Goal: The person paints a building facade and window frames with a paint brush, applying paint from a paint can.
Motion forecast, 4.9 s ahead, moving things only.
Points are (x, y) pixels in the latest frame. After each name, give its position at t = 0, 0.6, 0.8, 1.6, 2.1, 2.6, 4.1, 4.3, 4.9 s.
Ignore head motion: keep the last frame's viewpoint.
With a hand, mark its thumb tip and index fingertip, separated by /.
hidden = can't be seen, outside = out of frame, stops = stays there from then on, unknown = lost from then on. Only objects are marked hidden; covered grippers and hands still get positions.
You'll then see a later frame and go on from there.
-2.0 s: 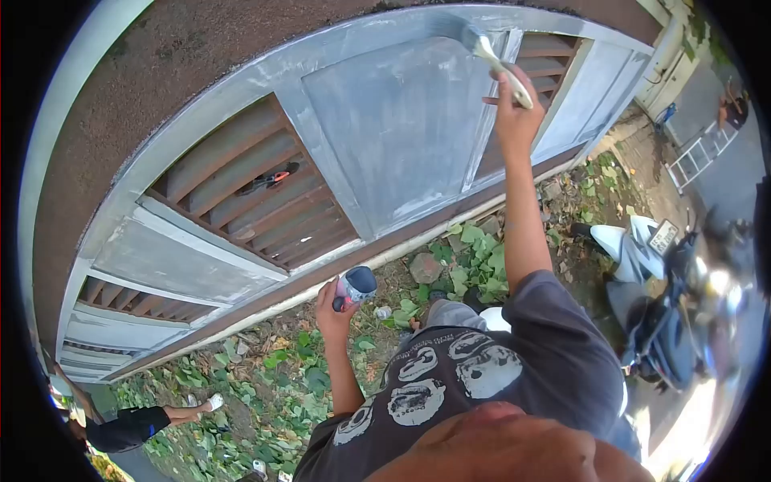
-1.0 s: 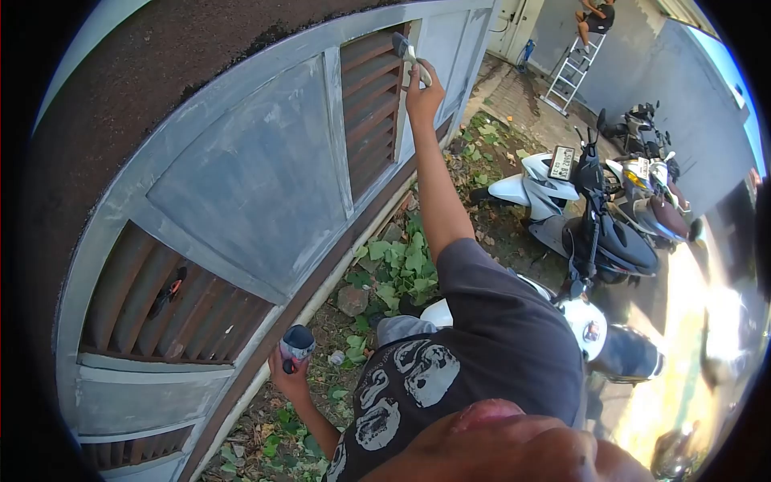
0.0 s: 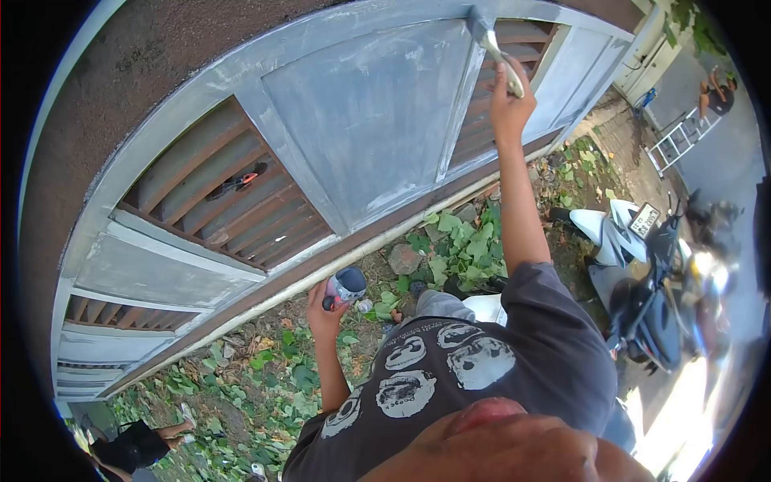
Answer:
white-handled paint brush: (494, 48) (532, 62) (472, 75) (381, 126) (385, 118) (371, 125) (409, 97) (361, 141) (478, 73)
left hand: (350, 305)/(327, 278) (345, 311)/(320, 287) (343, 313)/(320, 288) (347, 304)/(323, 278) (344, 304)/(320, 278) (345, 302)/(324, 275) (337, 312)/(314, 289) (339, 309)/(316, 281) (349, 300)/(324, 276)
right hand: (501, 66)/(502, 56) (529, 80)/(532, 71) (497, 98)/(494, 84) (407, 142)/(401, 126) (406, 133)/(399, 119) (391, 142)/(388, 127) (418, 121)/(419, 106) (379, 160)/(372, 145) (489, 107)/(491, 94)

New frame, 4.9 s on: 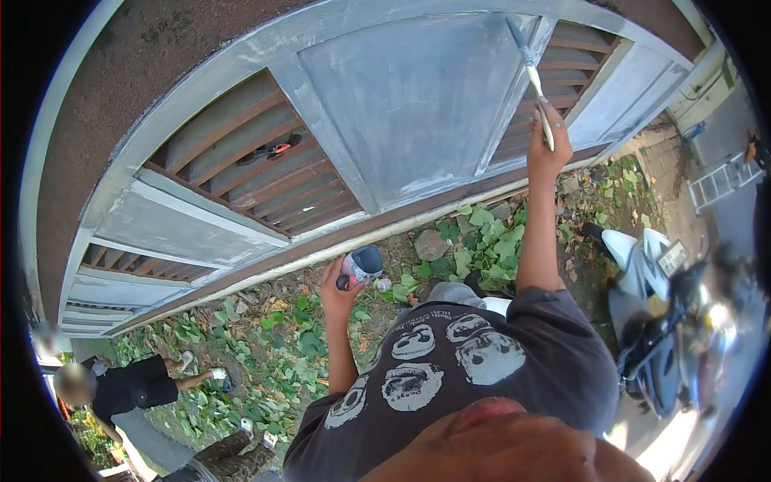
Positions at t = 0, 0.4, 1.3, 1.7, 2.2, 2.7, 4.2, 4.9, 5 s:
white-handled paint brush: (532, 76) (545, 75) (545, 104) (573, 84) (529, 140) (571, 76) (567, 65) (564, 75) (532, 121)
small paint can: (361, 265) (388, 247) (417, 236) (419, 238) (424, 235) (427, 233) (428, 223) stops
left hand: (365, 284)/(343, 257) (390, 268)/(371, 239) (416, 255)/(399, 224) (420, 257)/(402, 226) (424, 256)/(408, 222) (426, 253)/(412, 221) (427, 243)/(414, 210) stops
right hand: (539, 115)/(543, 101) (549, 112)/(550, 96) (560, 128)/(554, 113) (579, 117)/(581, 102) (548, 162)/(538, 144) (580, 111)/(579, 93) (582, 102)/(579, 82) (574, 110)/(573, 92) (547, 149)/(540, 134)

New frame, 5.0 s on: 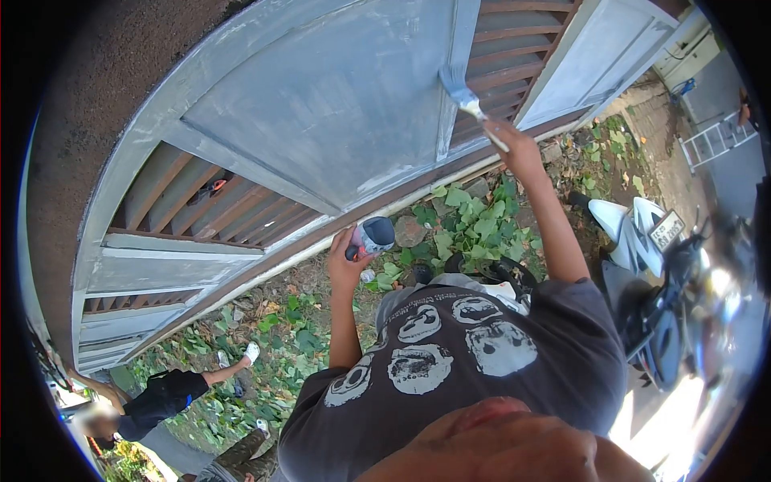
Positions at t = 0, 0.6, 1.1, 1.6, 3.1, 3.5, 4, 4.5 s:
white-handled paint brush: (472, 108) (506, 80) (485, 96) (461, 165) (470, 159) (451, 187) (459, 153) (458, 156)
right hand: (494, 138)/(482, 123) (516, 118)/(510, 98) (499, 130)/(488, 109) (476, 184)/(462, 167) (478, 178)/(473, 186) (454, 189)/(458, 198) (466, 171)/(462, 178) (462, 175)/(459, 185)

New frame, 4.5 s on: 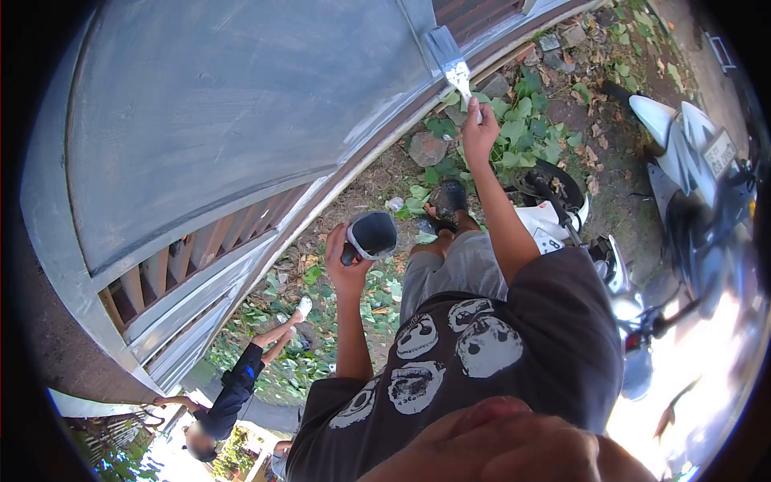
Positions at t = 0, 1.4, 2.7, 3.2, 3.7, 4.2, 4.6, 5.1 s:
white-handled paint brush: (458, 75) (453, 88) (454, 110) (471, 95) (454, 151) (373, 155) (414, 123) (355, 191)
small paint can: (369, 239) (348, 252) (338, 256) (308, 266) (298, 284) (312, 301) (316, 294) (323, 288)
left hand: (373, 252)/(350, 222) (362, 264)/(329, 244) (352, 267)/(320, 250) (328, 274)/(293, 262) (316, 294)/(284, 287) (325, 308)/(299, 296) (327, 302)/(302, 288) (334, 296)/(310, 282)
right hand: (469, 101)/(468, 114) (466, 108)/(464, 118) (463, 117)/(466, 130) (484, 120)/(479, 134) (464, 167)/(471, 165) (380, 169)/(382, 164) (414, 140)/(419, 134) (374, 191)/(373, 182)

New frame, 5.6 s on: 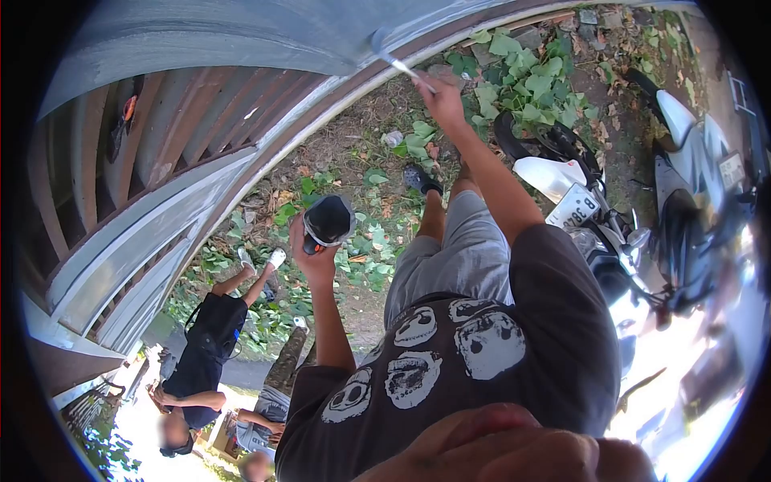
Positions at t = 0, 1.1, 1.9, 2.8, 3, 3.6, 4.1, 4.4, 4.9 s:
white-handled paint brush: (400, 65) (411, 75) (456, 34) (401, 83) (471, 47) (455, 58) (398, 77) (393, 85) (412, 60)
small paint can: (328, 223) (320, 227) (318, 223) (318, 223) (315, 228) (310, 235) (307, 238) (302, 239) (293, 242)
left hand: (340, 235)/(310, 213) (336, 238)/(301, 218) (336, 233)/(303, 213) (337, 235)/(299, 215) (334, 239)/(298, 220) (327, 243)/(293, 227) (322, 248)/(291, 230) (321, 249)/(286, 231) (311, 256)/(276, 239)
right hand: (418, 83)/(417, 74) (439, 80)/(436, 69) (463, 55)/(465, 45) (424, 94)/(419, 80) (455, 70)/(459, 57) (440, 80)/(443, 68) (423, 93)/(420, 79) (423, 96)/(420, 79) (423, 87)/(426, 72)

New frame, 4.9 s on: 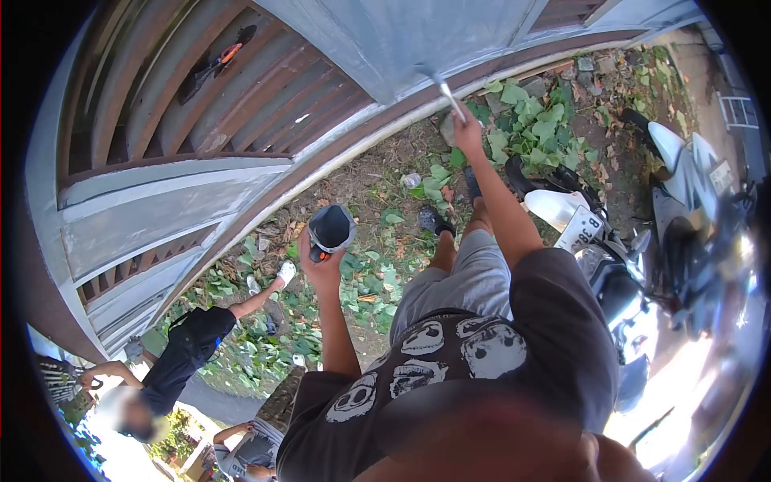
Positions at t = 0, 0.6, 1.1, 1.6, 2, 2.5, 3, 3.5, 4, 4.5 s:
white-handled paint brush: (445, 90) (441, 152) (435, 240) (401, 247) (377, 216) (377, 243) (359, 249) (339, 246) (327, 240) (353, 196)
small paint can: (330, 230) (349, 216) (391, 222) (387, 240) (361, 239) (365, 242) (351, 246) (334, 240) (315, 244) (332, 198)
left hand: (344, 247)/(314, 224) (356, 235)/(323, 207) (384, 241)/(359, 210) (389, 260)/(360, 232) (370, 257)/(336, 233) (371, 260)/(338, 237) (359, 264)/(325, 242) (347, 256)/(311, 236) (338, 250)/(302, 241) (343, 206)/(317, 196)
right hand: (453, 113)/(454, 101) (483, 183)/(475, 166) (472, 248)/(469, 227) (412, 245)/(408, 221) (404, 246)/(402, 207) (390, 248)/(388, 218) (369, 256)/(362, 220) (333, 253)/(327, 228) (322, 262)/(320, 241) (352, 209)/(358, 194)

